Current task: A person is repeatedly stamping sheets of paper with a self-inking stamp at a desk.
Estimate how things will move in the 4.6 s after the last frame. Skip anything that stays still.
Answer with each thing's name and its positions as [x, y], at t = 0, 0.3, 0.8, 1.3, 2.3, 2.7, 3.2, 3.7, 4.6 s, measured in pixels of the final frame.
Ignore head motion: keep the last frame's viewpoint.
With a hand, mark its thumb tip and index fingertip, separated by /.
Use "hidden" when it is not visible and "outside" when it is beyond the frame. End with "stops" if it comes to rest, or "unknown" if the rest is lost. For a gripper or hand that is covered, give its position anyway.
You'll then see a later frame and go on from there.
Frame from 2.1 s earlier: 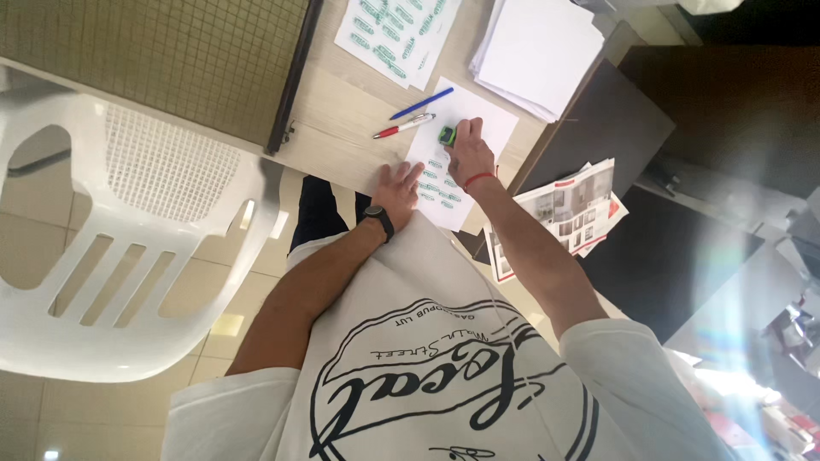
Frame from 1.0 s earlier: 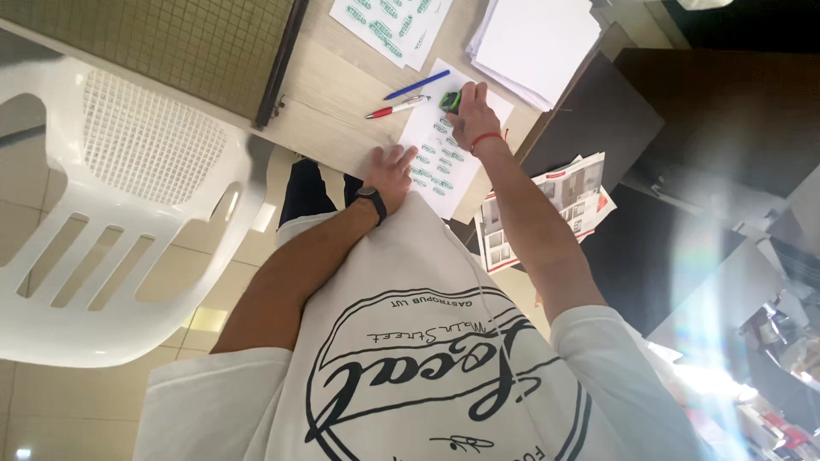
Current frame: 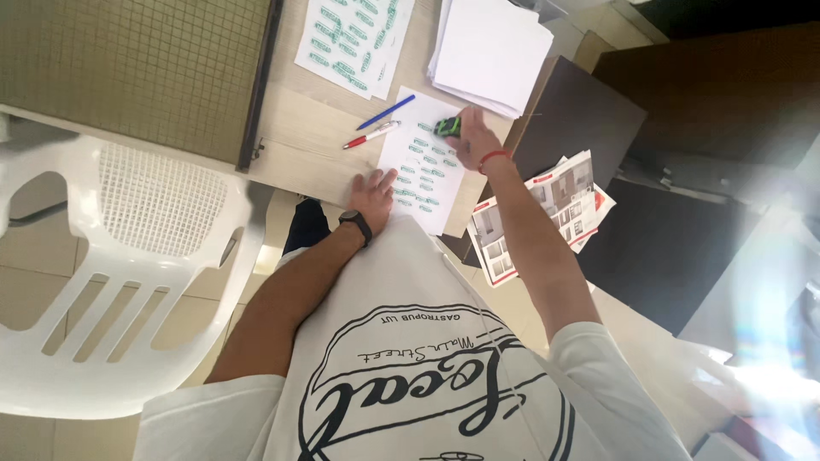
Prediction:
green and black self-inking stamp: [448, 127] [461, 140] [452, 142] [439, 142] [419, 134] [436, 135] [444, 198] [451, 196] [457, 181]
right hand: [447, 138]/[459, 122] [458, 151]/[473, 137] [449, 154]/[462, 143] [436, 154]/[449, 144] [417, 147]/[429, 135] [434, 150]/[449, 132] [445, 214]/[453, 199] [447, 209]/[458, 193] [452, 194]/[468, 181]

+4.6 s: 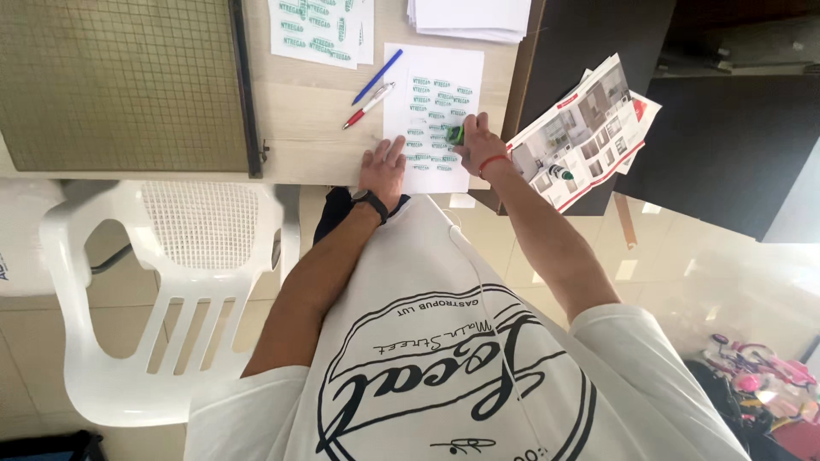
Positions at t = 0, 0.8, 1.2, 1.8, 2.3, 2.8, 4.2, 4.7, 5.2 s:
green and black self-inking stamp: [456, 134] [425, 138] [412, 114] [415, 104] [458, 165] [500, 194] [541, 207] [536, 207] [533, 212]
paper sheet with green stamp marks: [436, 124] [436, 124] [436, 124] [436, 124] [436, 124] [436, 124] [410, 122] [425, 131] [432, 139]
left hand: [398, 171]/[404, 154] [402, 161]/[409, 148] [405, 165]/[407, 149] [400, 160]/[402, 145] [401, 169]/[407, 154] [394, 178]/[407, 163] [412, 175]/[386, 168] [415, 196]/[419, 186] [425, 179]/[430, 166]
right hand: [455, 149]/[468, 131] [426, 152]/[436, 132] [413, 127]/[424, 111] [415, 117]/[427, 98] [454, 176]/[465, 159] [494, 198]/[512, 189] [536, 213]/[550, 202] [532, 211]/[543, 200] [528, 217]/[539, 204]

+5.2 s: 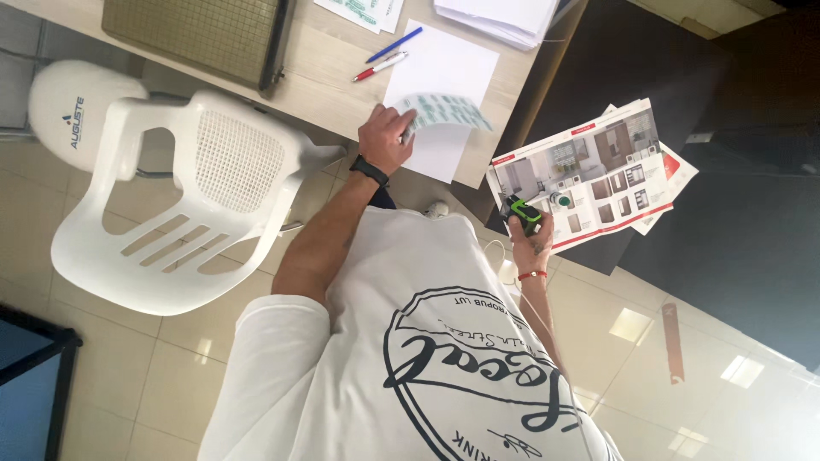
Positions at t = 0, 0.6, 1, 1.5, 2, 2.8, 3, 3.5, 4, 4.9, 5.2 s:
green and black self-inking stamp: [523, 214] [467, 160] [438, 153] [427, 141] [439, 147] [460, 109] [467, 105] [464, 93] stops
paper sheet with green stamp marks: [439, 110] outside outside outside outside stops
left hand: [413, 129]/[418, 113] outside [375, 36]/outside [384, 28]/outside [396, 66]/[405, 44] [376, 156]/[376, 138] [377, 164]/[376, 149] [396, 112]/[405, 90] [445, 21]/outside [443, 5]/[458, 12] [461, 9]/[460, 7]
right hand: [515, 216]/[532, 210] [468, 182]/[492, 181] [438, 187]/[465, 190] [429, 177]/[456, 180] [432, 180]/[460, 181] [453, 134]/[471, 123] [455, 126]/[478, 116] [467, 149]/[490, 146] [473, 264]/[471, 269] [445, 270]/[446, 269] [446, 270]/[443, 272]

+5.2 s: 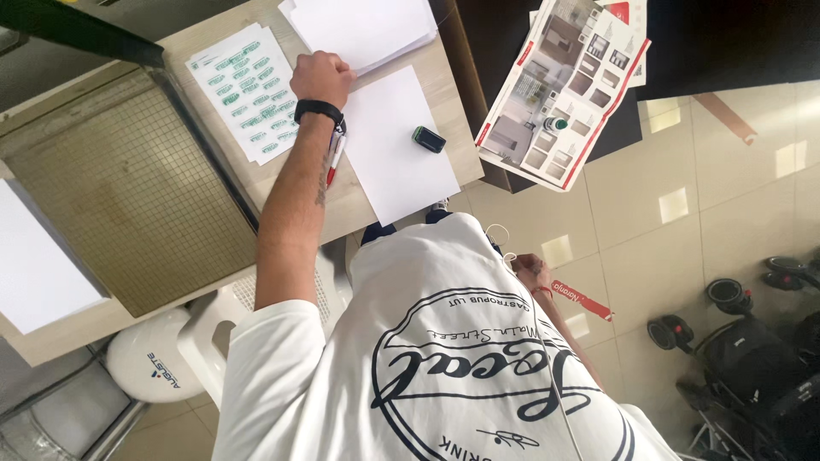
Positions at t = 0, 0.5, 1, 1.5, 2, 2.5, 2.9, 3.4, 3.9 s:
small blank white paper sheet: [363, 26] [350, 16] [350, 14] [311, 40] [364, 170] [375, 175] [379, 191] stops
white ink bottle with green cap: [555, 124] [555, 124] [555, 124] [555, 124] [555, 124] [543, 129] [448, 178] [445, 182] [442, 188]
left hand: [352, 72]/[349, 70] [323, 69]/[334, 68] [316, 71]/[327, 65] [277, 61]/[277, 58] [346, 203]/[343, 199] [364, 209]/[332, 201] [440, 209]/[405, 177] [455, 208]/[411, 186] [457, 209]/[416, 181]
right hand: [511, 260]/[509, 262] [518, 232]/[517, 231] [522, 225]/[520, 225] [521, 207]/[522, 208] [531, 173]/[525, 184] [526, 125]/[540, 113] [456, 156]/[419, 157] [454, 147]/[410, 148] [451, 152]/[409, 161]

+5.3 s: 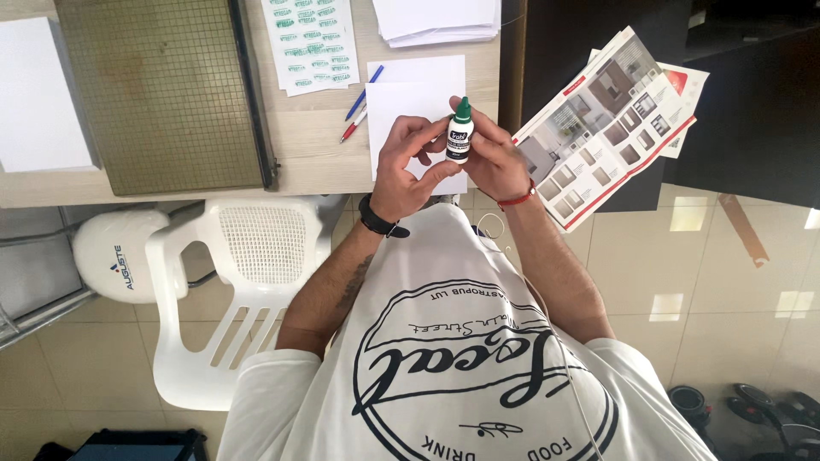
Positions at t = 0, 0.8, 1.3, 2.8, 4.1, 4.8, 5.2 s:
green and black self-inking stamp: [449, 124] [449, 124] [449, 124] [449, 124] [469, 145] [483, 173] [494, 182]
small blank white paper sheet: [400, 113] [400, 113] [400, 113] [400, 113] [407, 135] [409, 124] [409, 124]
white ink bottle with green cap: [460, 133] [460, 136] [462, 136] [567, 180] [574, 174] stops
left hand: [458, 163]/[446, 117] [450, 155]/[447, 123] [452, 154]/[452, 125] [395, 165]/[395, 155] [385, 149]/[374, 148] [368, 124]/[360, 102] [369, 122]/[354, 115]
right hand: [473, 135]/[451, 101] [463, 155]/[460, 110] [464, 156]/[462, 114] [556, 183]/[573, 173] [463, 158]/[479, 147] [487, 180]/[493, 169] [500, 184]/[507, 174]

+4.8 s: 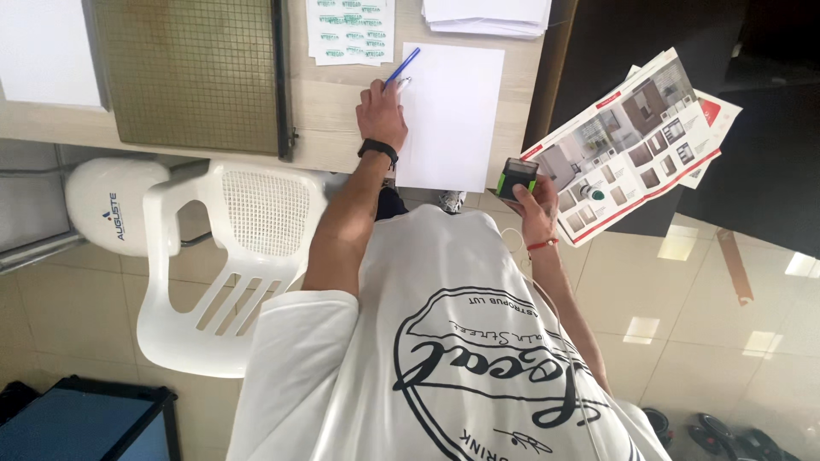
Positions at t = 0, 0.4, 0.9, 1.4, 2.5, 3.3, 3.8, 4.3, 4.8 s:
green and black self-inking stamp: [518, 179] [522, 189] [490, 185] [438, 163] [394, 144] [417, 145] [495, 175] [491, 175] [456, 149]
pair of blue and red-white pens: [396, 78] [397, 87] [348, 83] [227, 72] [232, 69] [239, 84] stops
left hand: [399, 108]/[395, 84] [399, 106]/[385, 97] [357, 105]/[352, 104] [241, 85]/[232, 87] [237, 83]/[232, 87] [427, 144]/[439, 122] [473, 174]/[476, 152] [424, 159]/[427, 127] [427, 159]/[442, 126]
right hand: [515, 185]/[522, 175] [528, 191]/[536, 183] [507, 183]/[514, 176] [472, 157]/[480, 152] [444, 149]/[453, 141] [434, 161]/[452, 131] [477, 179]/[494, 149] [483, 185]/[491, 152] [473, 175]/[474, 154]

